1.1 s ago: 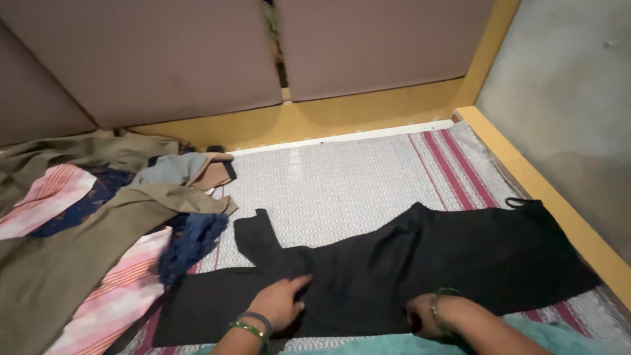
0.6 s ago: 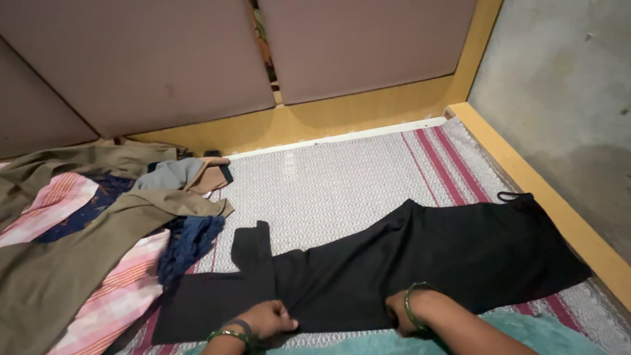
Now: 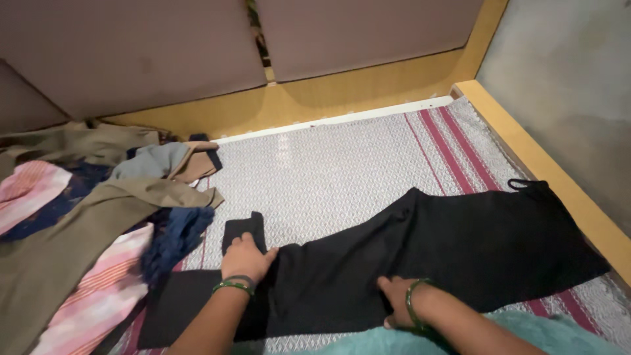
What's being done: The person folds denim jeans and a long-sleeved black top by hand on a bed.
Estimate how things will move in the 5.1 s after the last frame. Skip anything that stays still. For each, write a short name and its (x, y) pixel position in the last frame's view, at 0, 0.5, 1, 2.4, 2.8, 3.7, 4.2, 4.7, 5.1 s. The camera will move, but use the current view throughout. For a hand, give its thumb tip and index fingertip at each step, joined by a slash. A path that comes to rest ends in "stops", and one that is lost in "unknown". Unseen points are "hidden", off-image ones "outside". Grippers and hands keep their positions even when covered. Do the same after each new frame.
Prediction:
black trousers: (394, 266) (392, 268) (390, 267) (389, 266) (384, 271) (380, 268) (386, 272) (386, 268) (385, 262)
left hand: (277, 252)/(250, 242) (191, 252)/(194, 252) (176, 296)/(173, 306) (175, 308)/(172, 289) (173, 310)/(177, 284) (167, 304)/(169, 289) (191, 322)/(181, 309) (180, 309)/(157, 295) (168, 290)/(154, 280)
right hand: (388, 326)/(381, 283) (385, 334)/(377, 287) (385, 334)/(375, 285) (386, 304)/(382, 284) (398, 211)/(398, 210) (410, 203)/(408, 199) (409, 198)/(408, 196) (402, 209)/(420, 195) (335, 254)/(361, 222)

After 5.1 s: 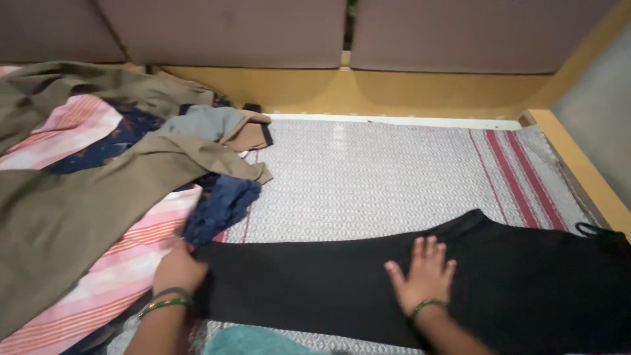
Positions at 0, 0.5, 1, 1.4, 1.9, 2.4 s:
left hand: (204, 263)/(190, 249) (285, 282)/(289, 264) (189, 257)/(187, 252) (209, 262)/(197, 253) (218, 266)/(198, 259) (219, 266)/(198, 255)
right hand: (387, 264)/(420, 237) (301, 316)/(302, 270) (317, 306)/(318, 260) (321, 303)/(323, 258) stops

